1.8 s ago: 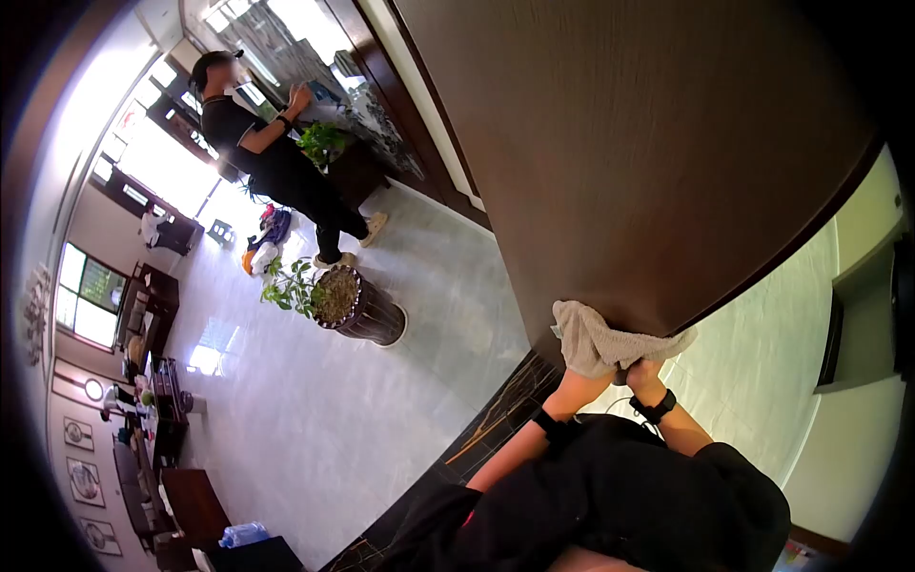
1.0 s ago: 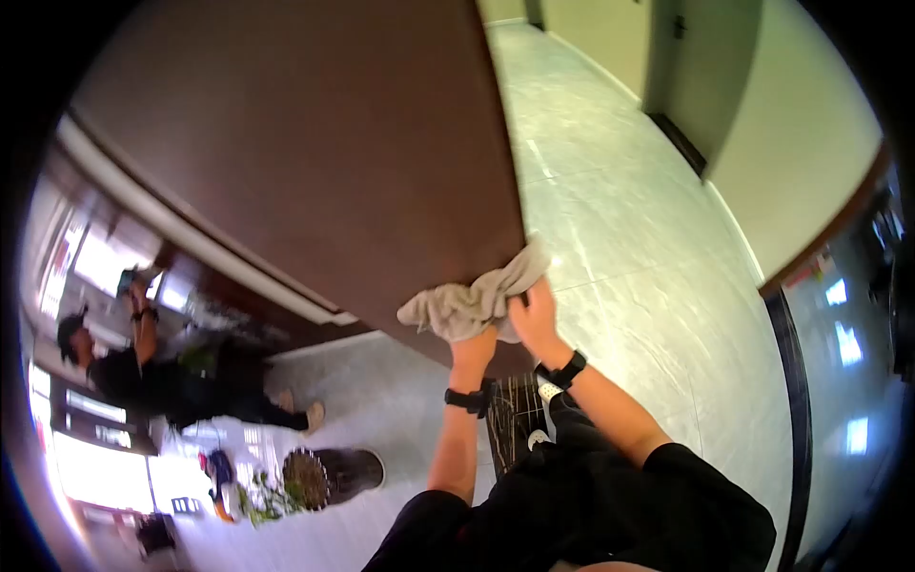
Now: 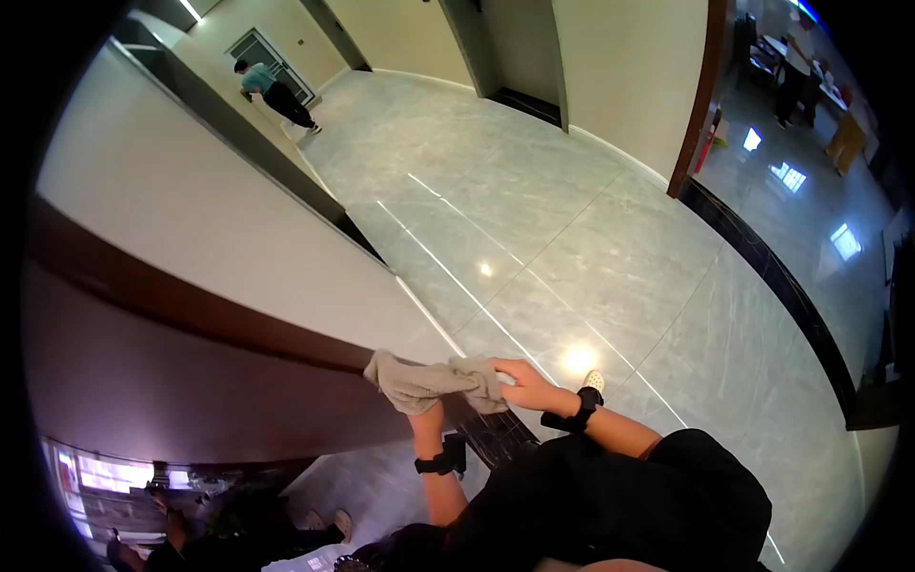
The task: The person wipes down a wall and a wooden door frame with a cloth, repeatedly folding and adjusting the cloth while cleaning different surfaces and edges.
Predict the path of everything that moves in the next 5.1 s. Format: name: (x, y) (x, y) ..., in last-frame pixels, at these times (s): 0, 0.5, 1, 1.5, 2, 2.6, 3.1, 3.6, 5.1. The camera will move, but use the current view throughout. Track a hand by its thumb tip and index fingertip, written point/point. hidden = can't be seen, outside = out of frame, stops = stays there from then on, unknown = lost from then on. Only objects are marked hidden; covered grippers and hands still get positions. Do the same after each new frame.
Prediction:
beige cleaning cloth: (432, 383) (612, 254) (677, 232) (683, 162) (680, 115) (721, 22) (709, 33) (711, 62) (748, 149)
left hand: (438, 378)/(428, 364) (584, 238)/(584, 225) (638, 220)/(641, 219) (704, 157)/(705, 160) (674, 112)/(673, 109) (702, 15)/(701, 11) (706, 40)/(698, 30) (706, 64)/(705, 56) (747, 133)/(749, 137)
right hand: (492, 380)/(473, 363) (669, 254)/(664, 257) (719, 231)/(715, 214) (692, 189)/(693, 176) (702, 132)/(703, 127) (717, 24)/(732, 24) (711, 41)/(721, 33) (719, 70)/(725, 66) (755, 157)/(762, 169)

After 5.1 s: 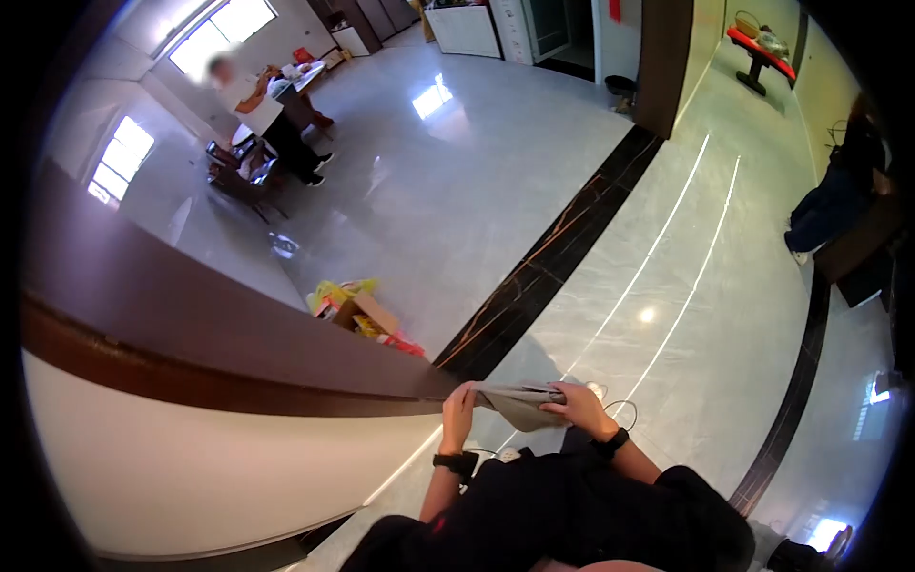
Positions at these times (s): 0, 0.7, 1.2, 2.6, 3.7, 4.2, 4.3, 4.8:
beige cleaning cloth: (519, 403) (663, 267) (702, 172) (702, 66) (679, 3) (683, 33) (684, 27) (681, 6)
left hand: (474, 384)/(475, 377) (643, 260)/(636, 244) (673, 159)/(670, 153) (683, 57)/(684, 56) (678, 8)/(669, 0) (681, 33)/(672, 29) (684, 27)/(676, 19) (689, 16)/(681, 6)
right hand: (545, 404)/(553, 381) (708, 284)/(701, 259) (731, 187)/(727, 178) (723, 76)/(718, 74) (682, 4)/outside (681, 35)/(682, 28) (683, 29)/(685, 23) (682, 12)/(688, 6)

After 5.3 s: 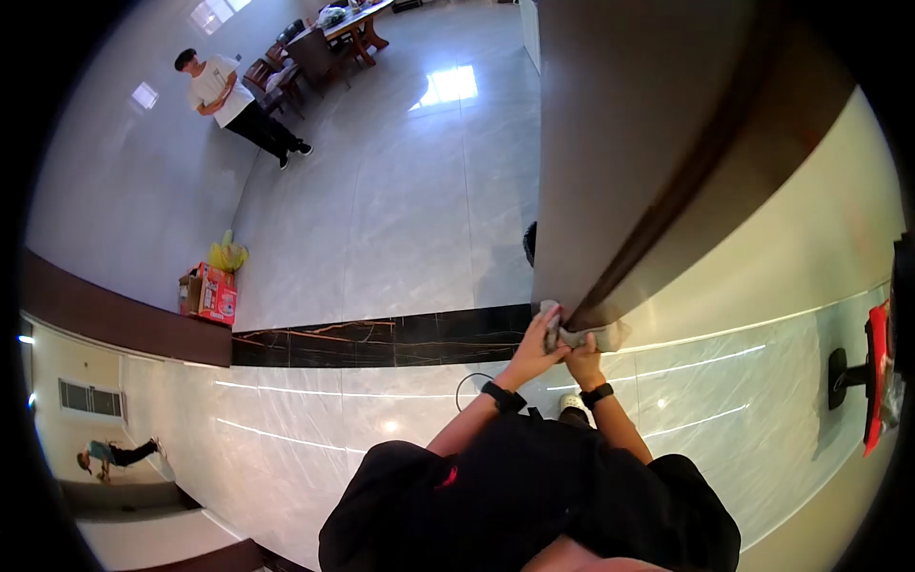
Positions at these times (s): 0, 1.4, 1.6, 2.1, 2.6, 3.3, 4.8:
beige cleaning cloth: (575, 335) (578, 316) (571, 335) (559, 364) (570, 363) (566, 376) (603, 307)
left hand: (561, 348)/(546, 303) (560, 310)/(538, 272) (534, 330)/(522, 304) (508, 366)/(497, 339) (524, 333)/(492, 291) (532, 343)/(507, 291) (567, 303)/(566, 271)
right hand: (549, 341)/(570, 326) (569, 329)/(572, 312) (602, 335)/(617, 317) (634, 340)/(638, 337) (634, 357)/(629, 360) (622, 379)/(613, 370) (595, 325)/(621, 299)

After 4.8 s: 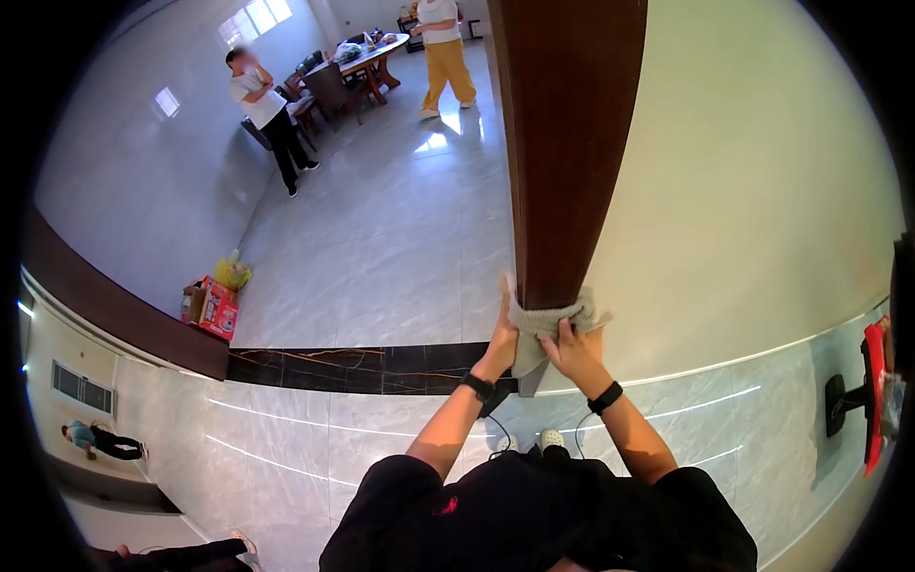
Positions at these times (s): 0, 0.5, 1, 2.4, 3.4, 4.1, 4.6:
beige cleaning cloth: (550, 320) (555, 302) (553, 310) (597, 292) (655, 268) (629, 285) (686, 237)
left hand: (517, 317)/(521, 291) (535, 321)/(517, 281) (518, 337)/(507, 306) (558, 332)/(560, 304) (617, 273)/(598, 240) (601, 289)/(593, 259) (642, 243)/(621, 188)
right hand: (542, 336)/(559, 307) (542, 315)/(586, 264) (525, 319)/(539, 294) (606, 270)/(622, 243) (694, 247)/(714, 219) (660, 284)/(679, 259) (717, 204)/(743, 155)

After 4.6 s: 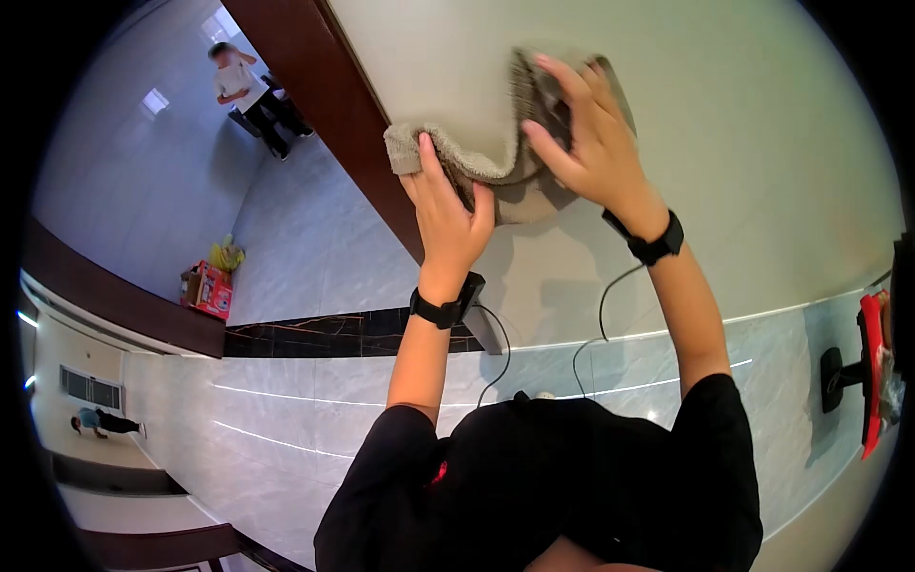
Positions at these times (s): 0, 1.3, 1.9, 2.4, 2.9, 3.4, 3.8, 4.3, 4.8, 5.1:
beige cleaning cloth: (508, 160) (477, 184) (483, 244) (489, 327) (494, 291) (433, 186) (440, 201) (452, 237) (386, 295) (262, 286)
left hand: (483, 177)/(427, 130) (493, 264)/(478, 242) (496, 296)/(484, 273) (404, 320)/(393, 300) (386, 281)/(385, 277) (451, 206)/(361, 187) (450, 225)/(392, 208) (450, 258)/(406, 249) (344, 325)/(328, 308) (221, 342)/(209, 334)
right hand: (537, 121)/(543, 61) (448, 213)/(431, 194) (474, 270)/(460, 249) (562, 301)/(564, 286) (590, 270)/(592, 264) (449, 220)/(470, 151) (439, 257)/(442, 197) (448, 277)/(446, 232) (399, 252)/(393, 215) (343, 243)/(334, 189)

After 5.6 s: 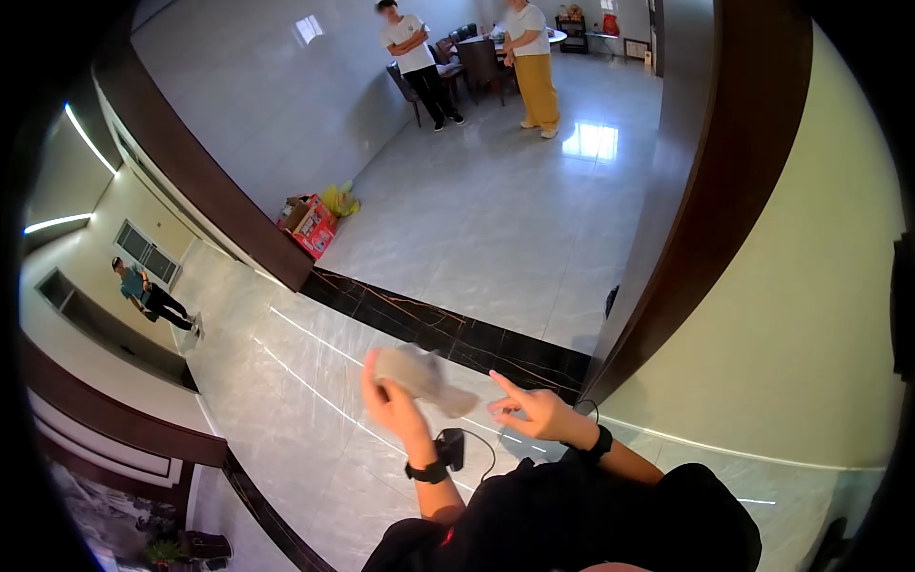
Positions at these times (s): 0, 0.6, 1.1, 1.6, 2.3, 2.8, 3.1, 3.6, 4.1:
beige cleaning cloth: (417, 376) (658, 334) (655, 309) (693, 325) (664, 322) (672, 320) (668, 327) (643, 349) (624, 367)
left hand: (405, 370)/(395, 348) (591, 331)/(598, 295) (617, 329)/(606, 298) (657, 333)/(651, 296) (644, 335)/(656, 308) (652, 323)/(646, 286) (646, 331)/(628, 298) (630, 347)/(615, 322) (612, 371)/(608, 344)
right hand: (501, 418)/(496, 372) (692, 340)/(709, 315) (679, 306)/(692, 306) (698, 330)/(733, 320) (665, 326)/(676, 323) (686, 328)/(696, 310) (683, 328)/(689, 315) (659, 356)/(658, 342) (647, 368)/(649, 357)

